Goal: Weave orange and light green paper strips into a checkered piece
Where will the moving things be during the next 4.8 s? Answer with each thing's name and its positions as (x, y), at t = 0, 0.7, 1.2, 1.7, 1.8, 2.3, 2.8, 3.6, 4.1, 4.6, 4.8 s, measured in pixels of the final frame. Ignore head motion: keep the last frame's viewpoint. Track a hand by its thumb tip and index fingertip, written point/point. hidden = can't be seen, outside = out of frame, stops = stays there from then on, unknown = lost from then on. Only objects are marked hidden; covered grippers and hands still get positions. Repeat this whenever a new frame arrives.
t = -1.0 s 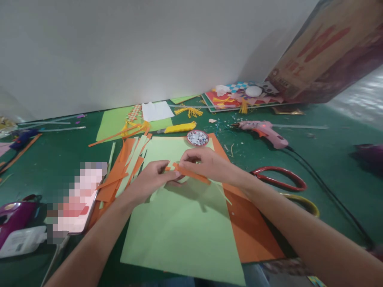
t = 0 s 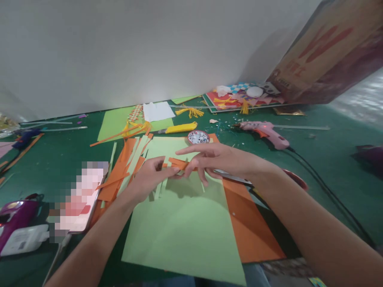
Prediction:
left hand: (184, 169)/(177, 169) (178, 161)/(176, 160) (177, 163)/(175, 164) (180, 169)/(176, 168) (182, 172)/(177, 168) (184, 174)/(179, 173) (181, 172)/(179, 173) (181, 169)/(179, 172) (182, 168)/(178, 165) (180, 164)/(175, 166) (178, 161)/(174, 161)
right hand: (191, 163)/(176, 156) (188, 179)/(194, 185) (190, 168)/(197, 174) (180, 167)/(193, 172) (180, 167)/(193, 170) (180, 165)/(193, 173) (183, 169)/(197, 174) (187, 166)/(199, 171) (194, 163)/(210, 168) (193, 163)/(205, 169) (190, 158)/(205, 169)

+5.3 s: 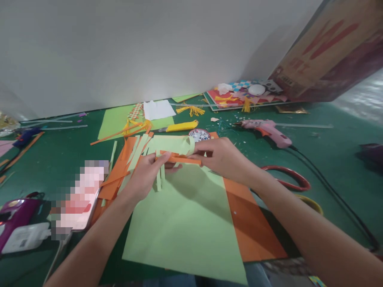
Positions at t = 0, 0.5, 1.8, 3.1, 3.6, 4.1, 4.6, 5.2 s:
orange and green woven paper piece: (172, 159) (173, 156) (173, 158) (171, 148) (170, 157) (173, 161) (177, 161) (178, 165)
left hand: (174, 150)/(177, 158) (171, 148)/(172, 160) (183, 162)/(179, 165) (172, 155)/(166, 158) (177, 156)/(170, 148) (183, 162)/(179, 158) (184, 161)/(182, 161) (186, 164)/(181, 169)
right hand: (190, 156)/(196, 164) (187, 154)/(193, 164) (174, 177)/(179, 187) (184, 147)/(194, 160) (187, 149)/(191, 161) (182, 157)/(184, 167) (187, 154)/(190, 165) (183, 160)/(185, 168)

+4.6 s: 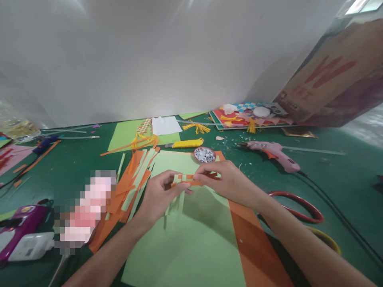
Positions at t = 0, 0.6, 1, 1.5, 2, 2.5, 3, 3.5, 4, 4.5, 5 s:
left hand: (191, 182)/(189, 181) (193, 185)/(188, 188) (189, 178)/(174, 190) (186, 177)/(185, 183) (187, 180)/(187, 174) (183, 176)/(186, 176) (182, 175)/(180, 172) (185, 176)/(176, 163) (187, 177)/(183, 170) (187, 182)/(188, 182) (189, 184)/(186, 172)
right hand: (194, 174)/(197, 186) (190, 180)/(192, 187) (192, 178)/(192, 186) (192, 179)/(192, 188) (191, 179)/(196, 188) (192, 177)/(189, 178) (192, 175)/(183, 174) (191, 176)/(202, 186) (194, 172)/(202, 182) (194, 170)/(191, 167) (187, 184)/(180, 168)

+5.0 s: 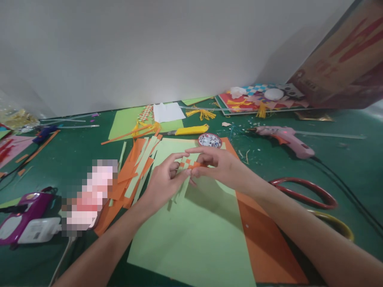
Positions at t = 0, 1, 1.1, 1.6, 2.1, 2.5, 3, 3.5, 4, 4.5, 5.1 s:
orange and green woven paper piece: (189, 164) (220, 127) (225, 122) (196, 147) (188, 167) (182, 160) (183, 158) (185, 162) (188, 165) (187, 165) (187, 162)
left hand: (193, 170)/(189, 157) (188, 167)/(192, 170) (168, 149)/(170, 148) (202, 177)/(204, 190) (191, 161)/(193, 171) (188, 158)/(177, 173) (185, 158)/(180, 171) (191, 164)/(180, 176) (193, 166)/(190, 179) (185, 167)/(186, 172) (187, 166)/(184, 173)
right hand: (191, 169)/(183, 154) (225, 130)/(228, 129) (232, 126)/(234, 125) (204, 149)/(202, 152) (196, 163)/(187, 168) (186, 170)/(184, 159) (188, 165)/(187, 160) (194, 164)/(188, 168) (187, 168)/(194, 172) (188, 165)/(195, 171) (190, 163)/(194, 167)

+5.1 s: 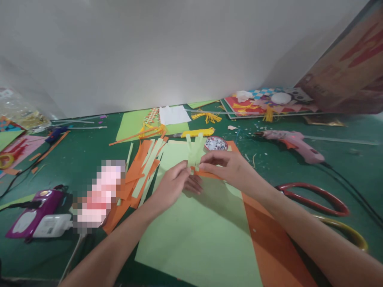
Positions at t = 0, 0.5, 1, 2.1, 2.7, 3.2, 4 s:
orange and green woven paper piece: (194, 163) (192, 161) (192, 161) (207, 182) (205, 214) (194, 170) (193, 173)
folded orange paper strip: hidden hidden hidden hidden hidden (254, 117) (224, 134)
left hand: (194, 167)/(192, 175) (197, 165)/(188, 167) (194, 167)/(188, 155) (212, 185)/(212, 188) (208, 221)/(211, 225) (198, 174)/(197, 168) (194, 168)/(195, 167)
right hand: (198, 164)/(202, 169) (201, 163)/(207, 170) (201, 162)/(207, 170) (202, 137)/(194, 134) (143, 137)/(140, 143) (238, 98)/(240, 95) (219, 139)/(220, 150)

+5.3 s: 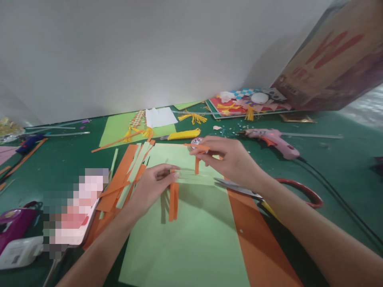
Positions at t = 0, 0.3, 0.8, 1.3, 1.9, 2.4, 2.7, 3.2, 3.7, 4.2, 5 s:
orange and green woven paper piece: (177, 179) (178, 178) (179, 178) (177, 176) (176, 174) (175, 173) (175, 173) (175, 173) (175, 172) (176, 174) (175, 168)
left hand: (181, 174)/(181, 171) (183, 177)/(180, 171) (183, 179)/(183, 173) (180, 174)/(179, 170) (178, 173)/(178, 169) (178, 173)/(177, 169) (178, 172)/(175, 160) (175, 171)/(177, 169) (174, 170)/(181, 168) (177, 172)/(177, 163) (177, 171)/(173, 156)
right hand: (194, 154)/(191, 159) (196, 155)/(193, 156) (196, 152)/(192, 153) (202, 152)/(192, 154) (202, 153)/(191, 155) (200, 153)/(190, 156) (201, 152)/(190, 156) (201, 151)/(190, 151) (202, 149)/(195, 149) (200, 153)/(191, 156) (194, 157)/(187, 153)

